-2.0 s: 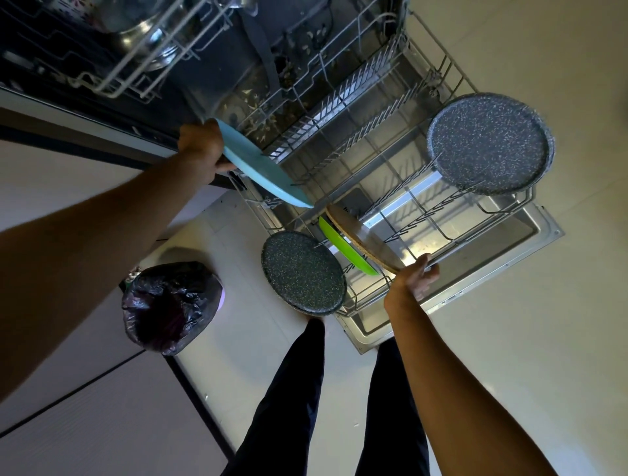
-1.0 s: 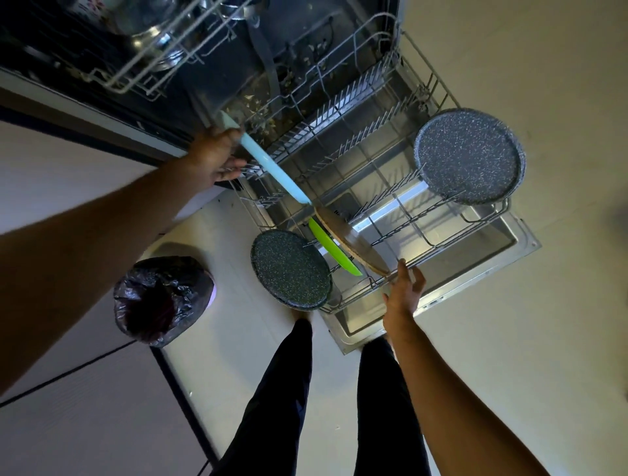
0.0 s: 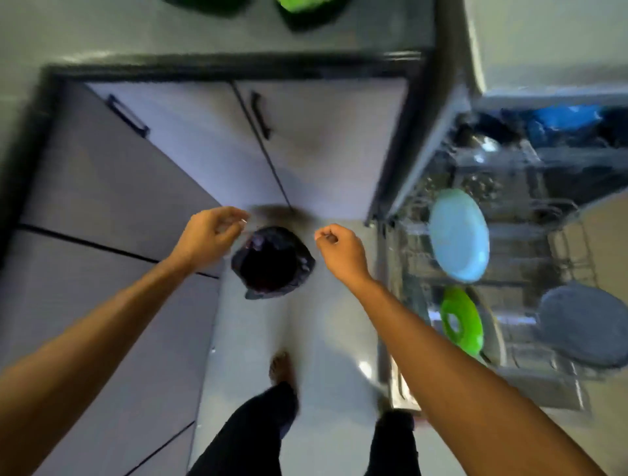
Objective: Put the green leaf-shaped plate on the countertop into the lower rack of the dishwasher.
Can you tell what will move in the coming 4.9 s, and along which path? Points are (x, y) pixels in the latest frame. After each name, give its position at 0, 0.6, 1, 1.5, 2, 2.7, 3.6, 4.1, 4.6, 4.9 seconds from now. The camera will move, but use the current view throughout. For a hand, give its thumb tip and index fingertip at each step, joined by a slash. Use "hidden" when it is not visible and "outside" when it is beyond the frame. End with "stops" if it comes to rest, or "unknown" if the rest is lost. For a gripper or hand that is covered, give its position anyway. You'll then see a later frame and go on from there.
green leaf-shaped plate: hidden outside outside outside outside outside (494, 280) (558, 322) (569, 263) (583, 247)
left hand: (243, 224)/(250, 220) (37, 80)/(39, 61) outside outside outside (113, 41)/(113, 41) (379, 295)/(386, 290) (437, 326)/(442, 323) (519, 254)/(523, 256) (526, 253)/(526, 250)
right hand: (317, 237)/(315, 241) (139, 33)/(138, 29) outside outside outside outside (536, 263)/(530, 230) (594, 315)/(589, 302) (600, 250)/(597, 245) (614, 237)/(612, 230)

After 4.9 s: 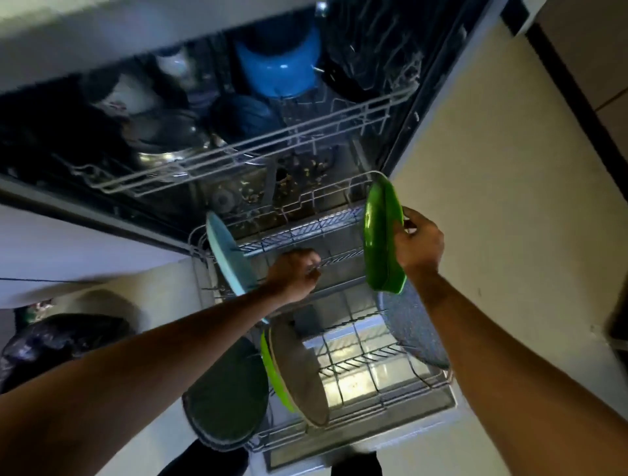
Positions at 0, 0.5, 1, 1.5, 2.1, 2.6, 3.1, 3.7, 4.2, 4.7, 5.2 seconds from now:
green leaf-shaped plate: (384, 236) (377, 216) (358, 211) (356, 231) (364, 237) stops
left hand: (316, 269)/(319, 262) (314, 269)/(315, 270) (317, 266)/(315, 268) (315, 265)/(314, 266) (300, 270)/(307, 272) (240, 372)/(246, 366) outside outside outside outside outside
right hand: (397, 220)/(397, 209) (394, 202)/(388, 193) (365, 225)/(366, 209) (364, 221)/(362, 215) (382, 238)/(386, 242) (321, 341)/(322, 339) outside outside outside outside unknown

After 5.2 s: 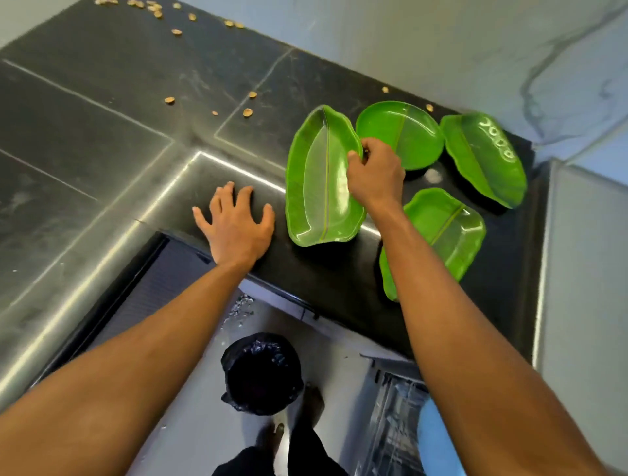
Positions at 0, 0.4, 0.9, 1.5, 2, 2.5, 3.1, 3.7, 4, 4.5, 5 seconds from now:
long green leaf-shaped plate: (325, 177) (362, 306) outside outside outside (462, 465) (452, 450) (455, 450) stops
left hand: (268, 208)/(249, 193) (265, 238)/(265, 231) outside outside outside (475, 464)/(465, 435) (459, 447)/(458, 407) (463, 454)/(464, 420) (464, 447)/(462, 426) (472, 447)/(460, 424) outside
right hand: (354, 151)/(356, 158) (406, 303)/(412, 289) outside outside outside outside outside outside outside outside outside

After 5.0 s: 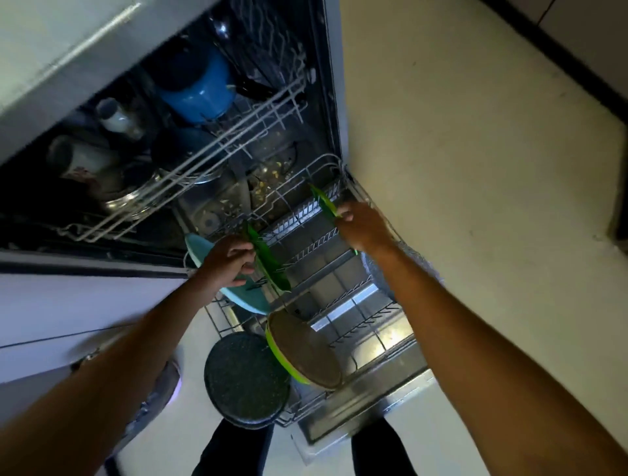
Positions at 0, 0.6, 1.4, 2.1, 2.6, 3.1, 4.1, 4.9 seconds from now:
green leaf-shaped plate: outside outside outside outside outside outside (300, 437) (358, 263)
left hand: (251, 251)/(254, 246) outside outside outside outside outside (246, 461)/(252, 442) (374, 363)/(372, 351)
right hand: (336, 219)/(334, 215) (57, 407)/(61, 396) outside outside outside outside (299, 432)/(295, 427) (376, 280)/(378, 268)

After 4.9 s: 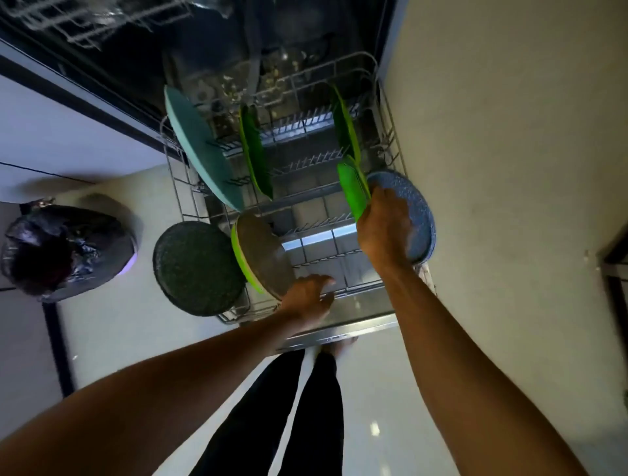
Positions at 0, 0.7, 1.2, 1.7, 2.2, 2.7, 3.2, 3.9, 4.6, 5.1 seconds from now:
green leaf-shaped plate: (354, 189) (350, 207) (356, 217) stops
left hand: (333, 292)/(334, 282) (354, 292)/(353, 297) (348, 290)/(348, 293) (317, 279)/(317, 286) (40, 275)/(59, 275) outside outside outside outside outside
right hand: (368, 210)/(374, 199) (355, 230)/(361, 220) (361, 242)/(373, 237) (337, 265)/(342, 267) (127, 254)/(140, 262) outside outside outside unknown

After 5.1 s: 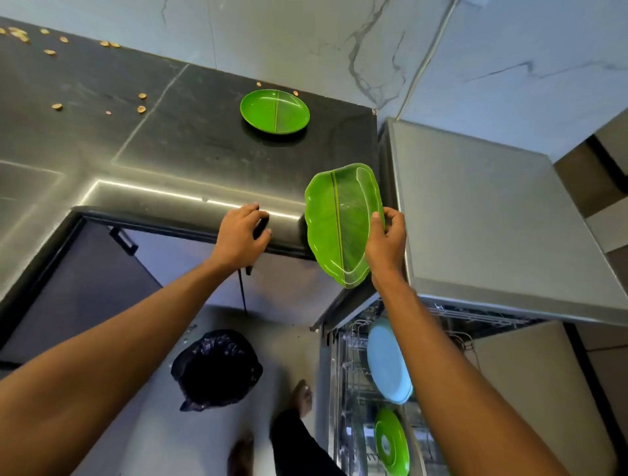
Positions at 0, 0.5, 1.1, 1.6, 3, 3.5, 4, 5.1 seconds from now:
green leaf-shaped plate: (343, 225) (382, 328) (486, 475) (485, 463) (453, 437) (460, 449) (468, 438) hidden
left hand: (267, 232)/(263, 219) (319, 342)/(320, 333) outside outside outside outside (442, 454)/(444, 455) (237, 215)/(232, 217)
right hand: (377, 214)/(378, 212) (412, 320)/(414, 313) (498, 472)/(504, 464) (496, 472)/(502, 470) (454, 460)/(458, 454) (464, 464)/(465, 461) (459, 455)/(457, 453) (297, 205)/(298, 207)

